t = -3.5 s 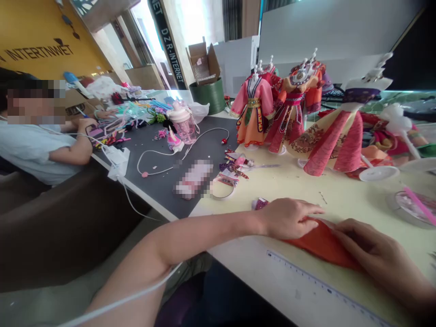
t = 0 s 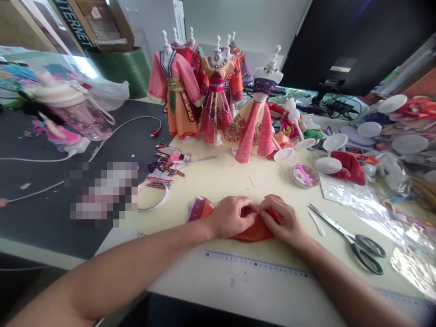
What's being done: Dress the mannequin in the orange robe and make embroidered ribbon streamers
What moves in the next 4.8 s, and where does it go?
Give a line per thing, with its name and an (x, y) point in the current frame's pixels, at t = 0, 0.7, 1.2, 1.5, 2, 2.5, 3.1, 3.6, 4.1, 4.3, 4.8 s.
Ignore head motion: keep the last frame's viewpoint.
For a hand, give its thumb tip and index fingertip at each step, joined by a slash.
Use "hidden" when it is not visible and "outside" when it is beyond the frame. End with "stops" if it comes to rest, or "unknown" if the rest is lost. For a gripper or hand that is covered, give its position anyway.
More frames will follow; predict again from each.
right hand: (264, 213)/(261, 216) (267, 214)/(259, 213) (263, 212)/(258, 212) (263, 212)/(258, 212) (265, 212)/(259, 213) (267, 210)/(265, 215) (284, 193)/(282, 197) (285, 189)/(280, 193) (282, 190)/(281, 191) (285, 188)/(282, 187) (272, 207)/(267, 209)

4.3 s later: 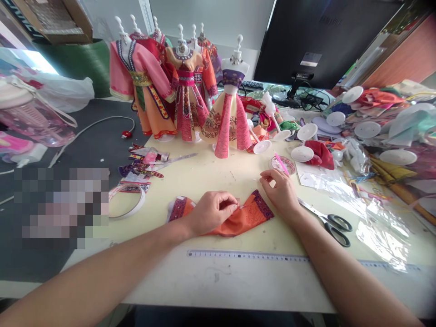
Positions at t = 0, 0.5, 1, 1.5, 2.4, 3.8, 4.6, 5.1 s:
right hand: (263, 179)/(261, 178) (252, 199)/(248, 201) (243, 206)/(241, 208) (248, 203)/(244, 205) (245, 200)/(241, 202) (245, 206)/(245, 212) (242, 210)/(241, 213) (242, 210)/(240, 214)

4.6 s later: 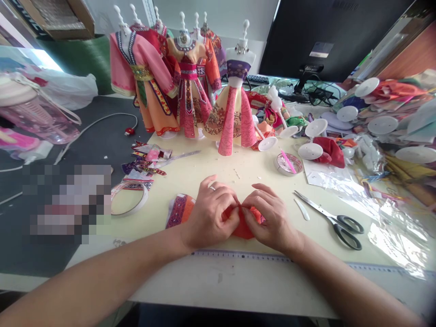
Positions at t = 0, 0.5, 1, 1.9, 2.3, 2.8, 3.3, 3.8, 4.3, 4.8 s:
orange doll robe with purple cuffs: (242, 224) (242, 225) (240, 225) (239, 221) (240, 224) (239, 223) (238, 218) (231, 211) (235, 212) (240, 213)
left hand: (234, 206)/(236, 211) (235, 206)/(236, 210) (235, 205)/(238, 210) (236, 201)/(240, 206) (236, 204)/(241, 209) (236, 203)/(240, 208) (234, 204)/(242, 196) (223, 199)/(236, 183) (222, 199)/(235, 184) (223, 201)/(236, 187)
right hand: (247, 209)/(245, 213) (247, 210)/(244, 214) (248, 210)/(242, 212) (249, 206)/(244, 208) (251, 207)/(247, 212) (245, 202)/(243, 208) (248, 199)/(245, 206) (254, 198)/(252, 196) (260, 200)/(258, 185) (273, 207)/(264, 202)

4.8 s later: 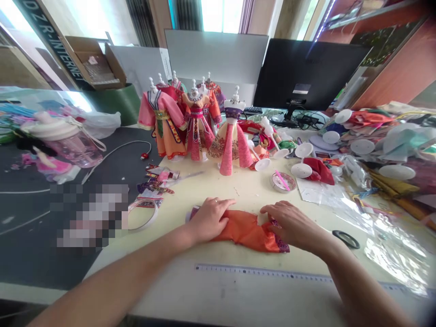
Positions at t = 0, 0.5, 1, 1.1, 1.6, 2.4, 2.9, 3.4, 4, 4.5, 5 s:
orange doll robe with purple cuffs: (240, 228) (236, 230) (232, 232) stops
left hand: (225, 217)/(236, 204) (224, 219)/(237, 196) (228, 217)/(234, 194) (229, 216)/(233, 206) (229, 215)/(232, 218) stops
right hand: (270, 222)/(262, 217) (244, 213)/(238, 206) (240, 213)/(234, 217) (242, 213)/(237, 217) (239, 213)/(236, 217) (240, 215)/(238, 219) stops

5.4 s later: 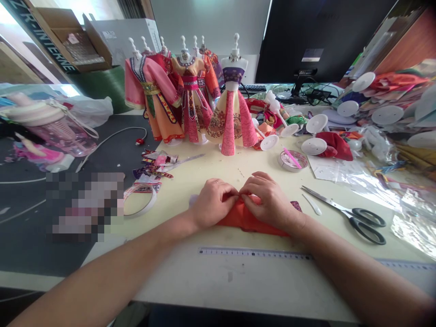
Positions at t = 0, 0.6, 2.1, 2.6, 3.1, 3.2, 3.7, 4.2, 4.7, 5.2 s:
left hand: (236, 196)/(239, 202) (236, 196)/(240, 201) (235, 194)/(236, 201) (233, 185)/(235, 185) (234, 193)/(237, 195) (234, 193)/(237, 194) (235, 195)/(239, 198) (236, 196)/(240, 199) (234, 196)/(238, 200) (232, 197)/(237, 202)

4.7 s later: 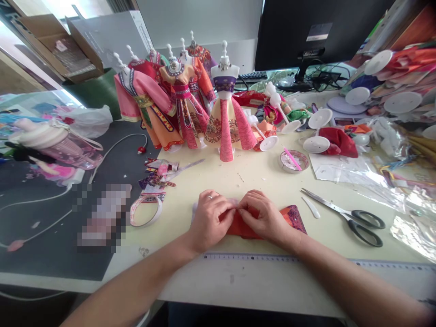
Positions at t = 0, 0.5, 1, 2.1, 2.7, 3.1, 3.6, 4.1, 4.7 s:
right hand: (245, 208)/(242, 216) (246, 209)/(243, 216) (245, 208)/(242, 214) (246, 208)/(244, 215) (245, 210)/(244, 217) (247, 208)/(245, 216) (246, 205)/(242, 205) (244, 210)/(236, 212) (245, 210)/(237, 213)

